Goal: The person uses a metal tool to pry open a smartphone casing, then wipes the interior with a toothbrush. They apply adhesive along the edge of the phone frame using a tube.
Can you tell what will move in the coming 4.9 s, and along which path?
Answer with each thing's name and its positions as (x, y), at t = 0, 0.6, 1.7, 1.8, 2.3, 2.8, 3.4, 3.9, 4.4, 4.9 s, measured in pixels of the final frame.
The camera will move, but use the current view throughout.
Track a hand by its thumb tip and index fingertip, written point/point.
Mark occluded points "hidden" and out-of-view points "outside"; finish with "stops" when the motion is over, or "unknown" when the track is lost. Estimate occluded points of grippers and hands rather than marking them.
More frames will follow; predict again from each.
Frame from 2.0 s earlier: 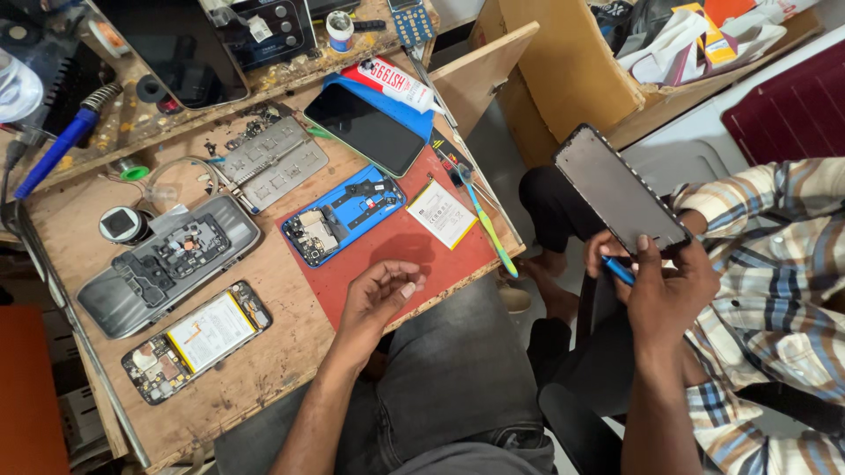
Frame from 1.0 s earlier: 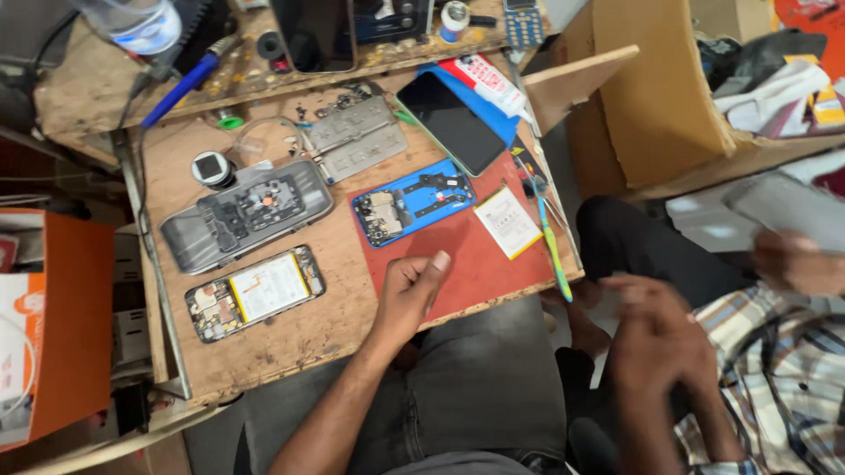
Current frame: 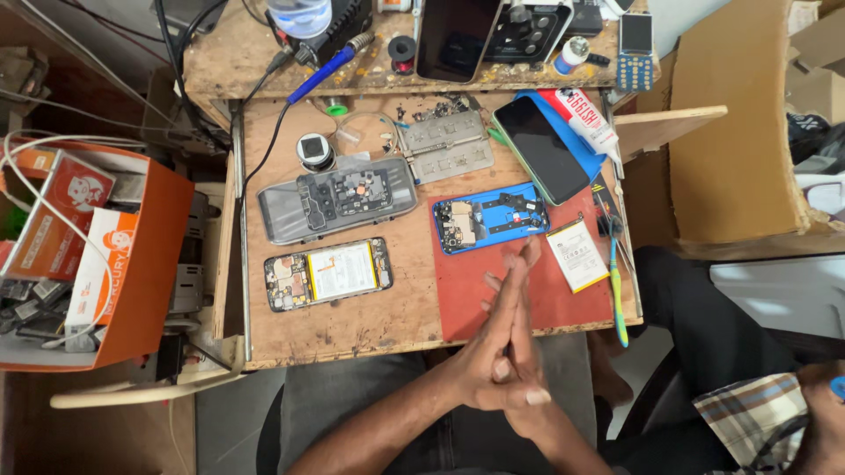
black phone frame with grey panel: outside outside outside outside outside outside outside (594, 329) (440, 288) (500, 312)
left hand: (544, 398)/(512, 261) (554, 455)/(611, 392) (569, 442)/(596, 345) (568, 443)/(595, 357) (566, 445)/(605, 365) (560, 447)/(593, 367) (507, 327)/(520, 268) (536, 379)/(530, 248) (380, 263)/(428, 216) (507, 302)/(477, 225)
right hand: (501, 365)/(520, 276) (647, 392)/(573, 394) (622, 329)/(581, 391) (618, 335)/(578, 394) (634, 357)/(578, 401) (630, 339)/(587, 399) (613, 417)/(621, 383) (646, 373)/(627, 337) (475, 390)/(481, 344) (513, 364)/(517, 328)

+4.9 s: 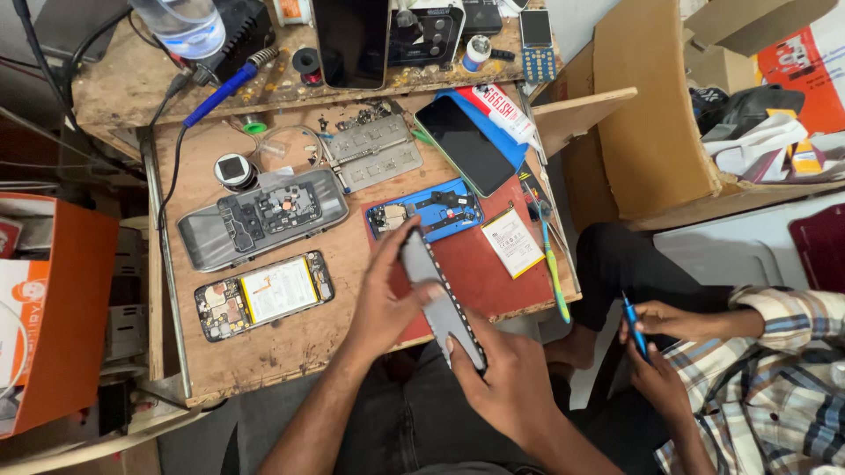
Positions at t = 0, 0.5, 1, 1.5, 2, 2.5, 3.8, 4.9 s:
left hand: (443, 288)/(406, 217) (450, 297)/(435, 239) (449, 290)/(438, 245) (449, 294)/(441, 257) (439, 295)/(436, 273) (434, 286)/(432, 277) (435, 281)/(429, 282) (436, 299)/(432, 255)
right hand: (456, 347)/(457, 311) (446, 313)/(451, 303) (434, 315)/(448, 307) (435, 321)/(448, 296) (450, 319)/(458, 313) (448, 326)/(456, 325) (449, 320)/(461, 325) (446, 322)/(450, 314)

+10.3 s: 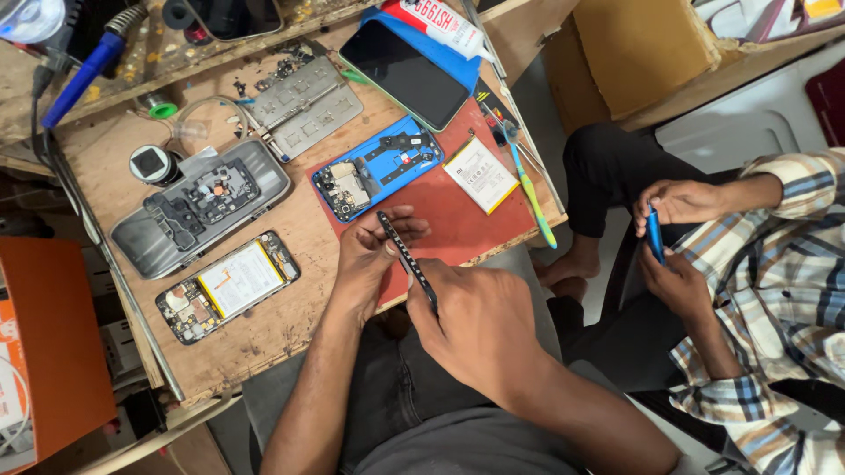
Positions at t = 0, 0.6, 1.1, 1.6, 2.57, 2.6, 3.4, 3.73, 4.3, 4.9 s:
left hand: (401, 243)/(409, 211) (399, 241)/(408, 211) (397, 238)/(407, 211) (398, 236)/(407, 210) (394, 239)/(406, 214) (394, 239)/(406, 214) (395, 247)/(406, 215) (386, 232)/(379, 199) (378, 232)/(368, 206) (367, 228)/(355, 196)
right hand: (414, 287)/(428, 286) (418, 289)/(436, 280) (415, 284)/(435, 283) (415, 285)/(437, 282) (415, 290)/(433, 284) (416, 289)/(434, 283) (423, 301)/(438, 295) (451, 263)/(451, 234) (455, 262)/(453, 252) (449, 324)/(420, 269)

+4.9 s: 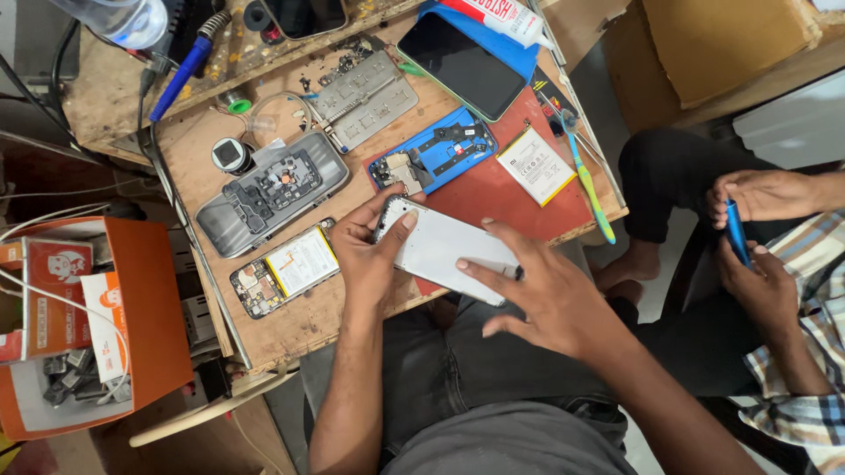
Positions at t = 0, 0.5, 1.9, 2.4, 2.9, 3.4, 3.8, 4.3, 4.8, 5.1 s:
black phone frame with grey panel: (448, 251) (461, 249) (435, 245) (410, 229) (430, 246) (422, 245) (424, 245) (403, 238) (388, 235) (369, 230)
red and white adhesive tube: (499, 13) (499, 13) (499, 13) (499, 13) (493, 168) (471, 204) (473, 203) (434, 190) (427, 187) (408, 181)
small white tube cap: (547, 42) (547, 42) (547, 42) (544, 99) (540, 157) (537, 215) (538, 217) (551, 209) (544, 168) (525, 129)
left hand: (414, 217)/(403, 185) (459, 234)/(443, 189) (421, 225)/(398, 160) (397, 211)/(422, 172) (402, 259)/(464, 204) (412, 254)/(452, 194) (415, 257)/(451, 202) (393, 246)/(418, 172) (367, 239)/(400, 161) (333, 232)/(370, 158)
right hand: (493, 314)/(466, 258) (468, 294)/(476, 265) (451, 322)/(452, 249) (519, 48)/(539, 3) (553, 195)/(554, 158) (542, 216)/(537, 209) (538, 215)/(534, 202) (542, 213)/(546, 197) (544, 169)/(542, 153) (524, 138)/(519, 121)

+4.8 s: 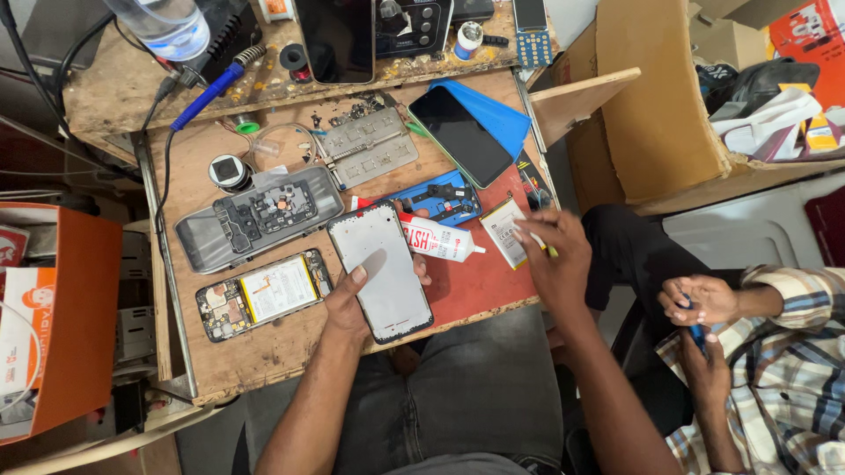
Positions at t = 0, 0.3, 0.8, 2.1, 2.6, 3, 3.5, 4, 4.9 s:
black phone frame with grey panel: (380, 272) (363, 265) (394, 271) stops
red and white adhesive tube: (422, 234) (405, 226) (423, 237) (430, 271) (402, 282) stops
small white tube cap: (519, 232) (506, 196) (490, 191) stops
left hand: (364, 274)/(398, 205) (331, 262)/(372, 198) (380, 257)/(420, 236) (336, 244)/(402, 206) stops
right hand: (519, 233)/(520, 220) (503, 203)/(502, 188) (499, 249)/(488, 230) (435, 264)/(443, 217) (403, 282)/(420, 242) (401, 281)/(418, 243) stops

